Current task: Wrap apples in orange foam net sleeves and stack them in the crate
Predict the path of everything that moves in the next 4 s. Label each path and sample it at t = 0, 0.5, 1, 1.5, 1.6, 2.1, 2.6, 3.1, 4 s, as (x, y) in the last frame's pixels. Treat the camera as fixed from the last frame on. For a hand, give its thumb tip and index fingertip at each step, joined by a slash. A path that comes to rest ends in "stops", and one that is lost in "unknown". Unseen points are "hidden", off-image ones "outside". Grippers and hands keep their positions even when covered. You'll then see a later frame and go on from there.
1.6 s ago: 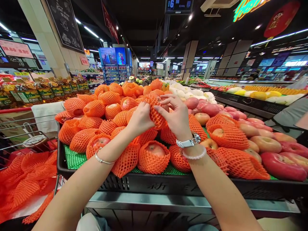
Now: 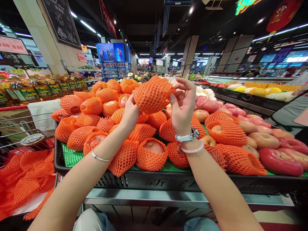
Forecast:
orange foam net sleeve: (153, 95) (148, 93) (158, 92) (160, 92) (160, 92) (156, 92) (163, 92) (150, 95) (163, 110)
pale red apple: (151, 96) (148, 94) (157, 96) (160, 93) (160, 93) (156, 93) (162, 93) (150, 97) (163, 111)
left hand: (149, 95)/(144, 97) (156, 106)/(132, 82) (154, 114)/(156, 98) (160, 116)/(158, 108) (154, 109)/(156, 101) (149, 108)/(142, 94) (151, 104)/(150, 98) (150, 106)/(145, 80) (167, 125)/(166, 94)
right hand: (171, 92)/(175, 78) (170, 91)/(145, 95) (169, 92)/(156, 95) (161, 97)/(163, 88) (160, 97)/(159, 90) (160, 97)/(153, 91) (159, 98)/(158, 93) (143, 111)/(153, 97) (175, 94)/(161, 94)

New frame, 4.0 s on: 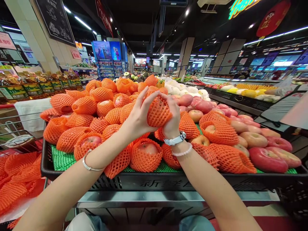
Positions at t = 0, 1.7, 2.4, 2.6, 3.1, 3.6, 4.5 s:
orange foam net sleeve: (158, 110) (147, 105) stops
pale red apple: (158, 111) (147, 106) stops
orange foam net sleeve: hidden hidden hidden hidden outside (148, 76) (153, 88)
left hand: (161, 126)/(160, 94) (145, 108)/(144, 94) (9, 194)/outside (16, 213)/(21, 212) outside (135, 67)/(129, 54) (135, 96)/(137, 93)

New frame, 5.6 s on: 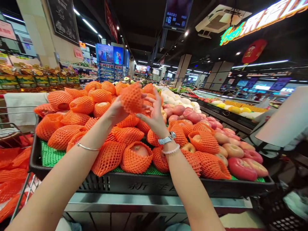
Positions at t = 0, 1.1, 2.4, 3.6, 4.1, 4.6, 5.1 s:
orange foam net sleeve: hidden (135, 100) (136, 107) hidden (141, 105) (139, 105) (138, 103)
red apple: hidden hidden (176, 111) (162, 93) (153, 100) (149, 103) (145, 103)
right hand: (133, 115)/(149, 89) (137, 109)/(141, 106) (172, 114)/(179, 103) (169, 84)/(166, 88) (152, 95)/(151, 94) (148, 98)/(147, 94) (135, 108)/(144, 96)

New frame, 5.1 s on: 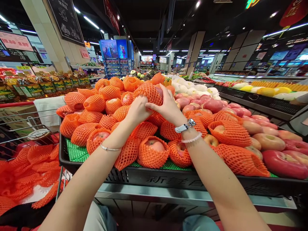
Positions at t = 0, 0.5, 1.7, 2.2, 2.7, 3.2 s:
orange foam net sleeve: (149, 95) (150, 96) (157, 102) (157, 103) (156, 100) (152, 96)
red apple: (156, 94) (151, 97) (157, 101) (157, 103) (156, 101) (151, 98)
left hand: (147, 109)/(148, 107) (148, 110)/(149, 107) (144, 94)/(146, 101) (147, 100)/(148, 96) (142, 100)/(146, 95) (137, 90)/(139, 92)
right hand: (146, 101)/(154, 87) (156, 101)/(154, 88) (161, 94)/(161, 98) (163, 96)/(162, 100) (166, 94)/(162, 94) (165, 90)/(157, 91)

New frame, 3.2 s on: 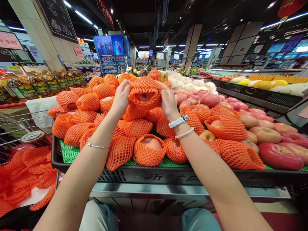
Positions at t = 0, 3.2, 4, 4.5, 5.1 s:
orange foam net sleeve: (145, 92) (155, 94) (155, 91) (153, 90) (154, 87)
red apple: (145, 95) (155, 94) (155, 92) (154, 88) (154, 87)
left hand: (131, 87)/(132, 89) (153, 106)/(161, 86) (144, 97)/(156, 86) (145, 97)/(149, 101) (152, 101)/(155, 104)
right hand: (158, 86)/(151, 87) (157, 95)/(151, 89) (161, 92)/(155, 85) (161, 94)/(159, 90) (161, 95)/(159, 91)

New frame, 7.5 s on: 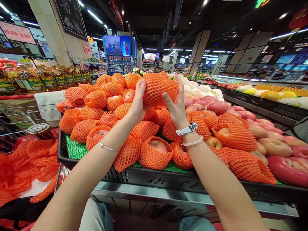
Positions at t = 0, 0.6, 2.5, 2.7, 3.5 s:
orange foam net sleeve: (159, 91) (154, 93) (247, 84) (232, 86) (144, 87)
red apple: (158, 92) (154, 94) (244, 85) (230, 88) (144, 88)
left hand: (144, 78)/(150, 78) (141, 78)/(152, 82) (143, 86)/(140, 90) (107, 71)/(114, 79) (107, 83)/(116, 84)
right hand: (164, 94)/(172, 72) (149, 109)/(161, 75) (244, 77)/(262, 75) (228, 80)/(239, 78) (140, 98)/(140, 82)

